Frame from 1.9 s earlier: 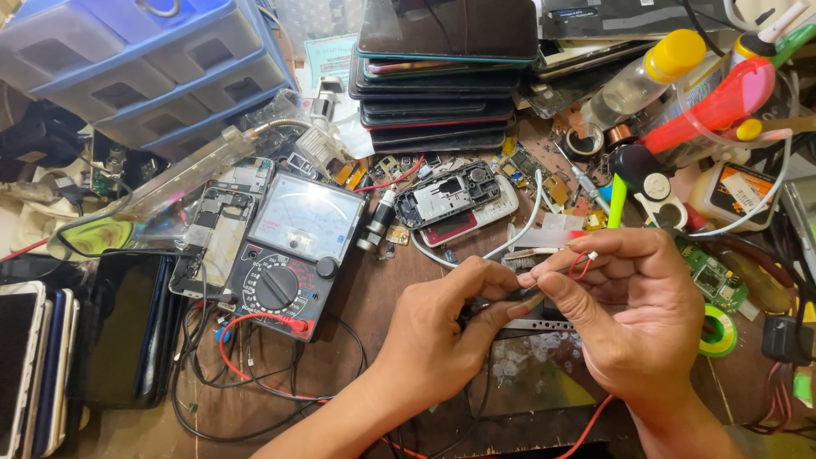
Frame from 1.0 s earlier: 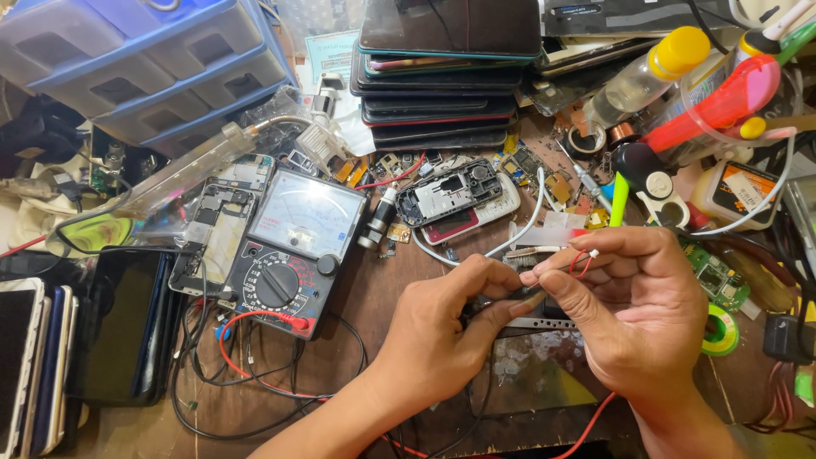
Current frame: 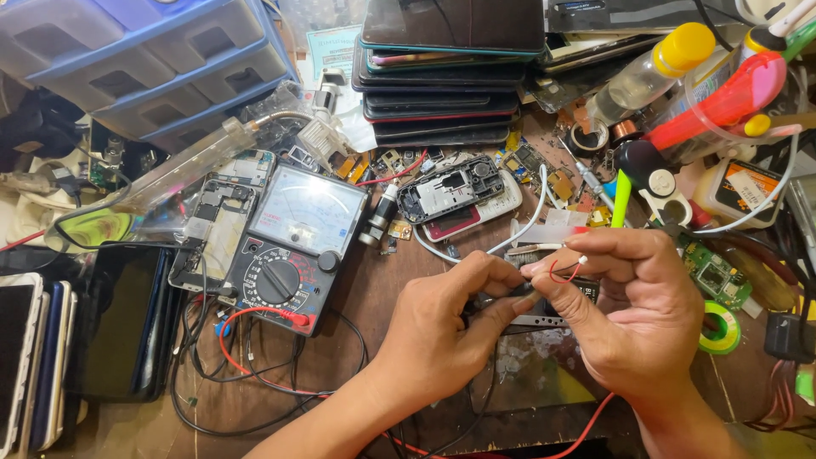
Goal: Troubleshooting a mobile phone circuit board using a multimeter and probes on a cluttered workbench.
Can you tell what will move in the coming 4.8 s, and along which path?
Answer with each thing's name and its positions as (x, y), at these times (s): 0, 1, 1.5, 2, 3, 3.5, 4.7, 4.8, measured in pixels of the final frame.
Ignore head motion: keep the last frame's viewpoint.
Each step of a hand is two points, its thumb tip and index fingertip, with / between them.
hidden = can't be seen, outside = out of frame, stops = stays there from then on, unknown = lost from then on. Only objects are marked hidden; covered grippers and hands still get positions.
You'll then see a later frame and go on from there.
red multimeter probe: hidden (641, 297) (638, 277) (660, 278) (599, 261) (594, 271) (543, 293) (542, 292)
black multimeter probe: (482, 301) (463, 301) (457, 307) (460, 303) (469, 285) hidden (441, 294) (442, 295)
small component with thin wires and white plug: (556, 274) hidden hidden hidden (544, 251) (552, 249) (484, 255) (485, 256)
left hand: (525, 302)/(516, 288) (514, 292)/(502, 277) (510, 288)/(499, 268) (512, 293)/(503, 269) (526, 323)/(490, 270) (479, 276)/(503, 246) (496, 287)/(496, 283) (499, 287)/(500, 281)
right hand: (539, 280)/(580, 244) (671, 285)/(677, 281) (631, 287)/(658, 260) (656, 289)/(664, 257) (539, 263)/(541, 259) (554, 268)/(543, 257) (505, 295)/(542, 256) (504, 296)/(540, 253)

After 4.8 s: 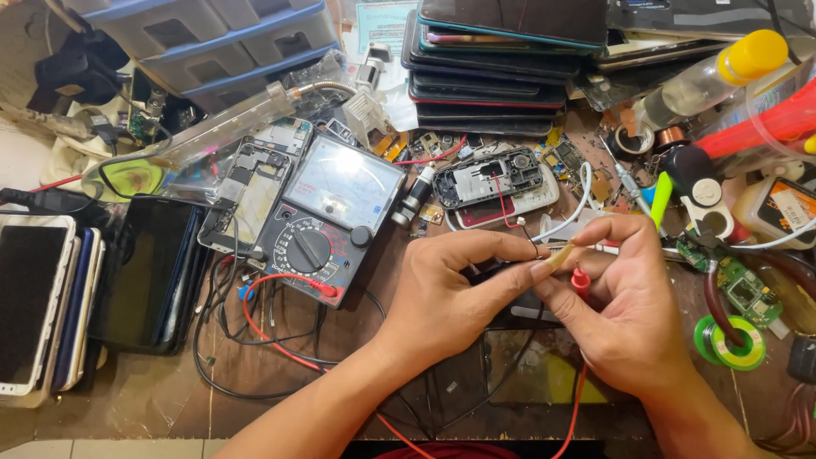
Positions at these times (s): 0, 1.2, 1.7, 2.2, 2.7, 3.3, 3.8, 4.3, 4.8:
red multimeter probe: (580, 280) (595, 293) (596, 296) (597, 299) (601, 295) (603, 293) (582, 288) (562, 283) hidden
black multimeter probe: (485, 270) (499, 281) stops
small component with thin wires and white plug: (528, 237) (545, 270) (563, 265) (555, 266) (562, 267) (559, 279) (560, 286) (540, 292) (546, 270)
left hand: (546, 267)/(545, 262) (527, 280)/(539, 265) stops
right hand: (540, 281)/(582, 241) (552, 285)/(547, 265) (560, 279)/(552, 268) (554, 284)/(547, 268) (558, 278)/(551, 264) (557, 276)/(548, 269) (559, 276)/(546, 271) (556, 294)/(546, 269) (561, 285)/(551, 267)

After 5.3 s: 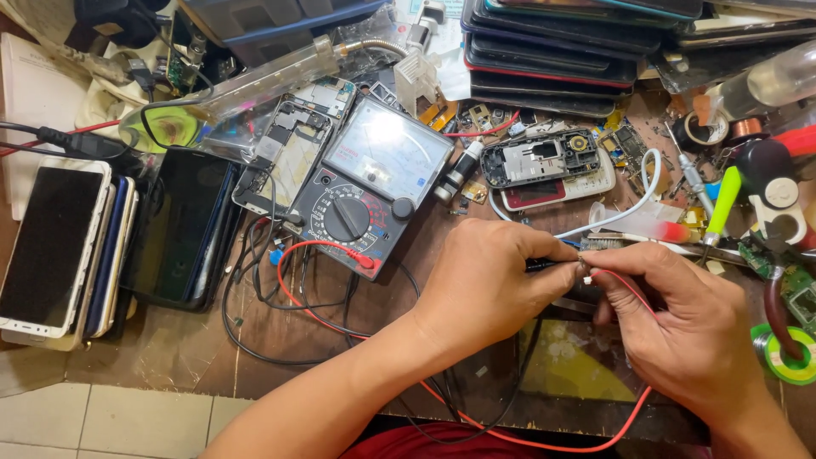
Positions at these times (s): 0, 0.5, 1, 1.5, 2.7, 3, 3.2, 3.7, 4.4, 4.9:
red multimeter probe: hidden hidden hidden hidden (661, 310) (672, 310) (672, 314) (648, 311) (640, 297) (646, 301)
small component with thin wires and white plug: (587, 269) (588, 275) (590, 277) (595, 276) (613, 257) (619, 256) (617, 251) (616, 246) (592, 256) hidden
right hand: (598, 276)/(585, 256) (601, 277)/(589, 256) (603, 277)/(592, 257) (602, 277)/(592, 262) (614, 289)/(623, 259) (632, 293)/(658, 260) (636, 305)/(645, 274) (612, 291)/(642, 265) (600, 284)/(632, 225) (601, 284)/(636, 228)

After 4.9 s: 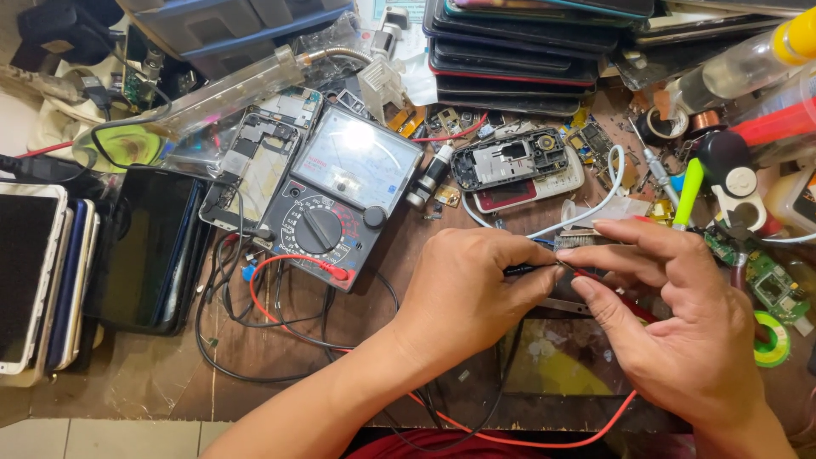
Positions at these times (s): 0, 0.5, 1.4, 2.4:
left hand: (554, 270)/(556, 259) (549, 273)/(554, 261) (549, 278)/(554, 269) (553, 265)/(546, 244)
right hand: (579, 286)/(608, 229) (579, 280)/(603, 234) (575, 289)/(606, 238) (340, 203)/(313, 157)

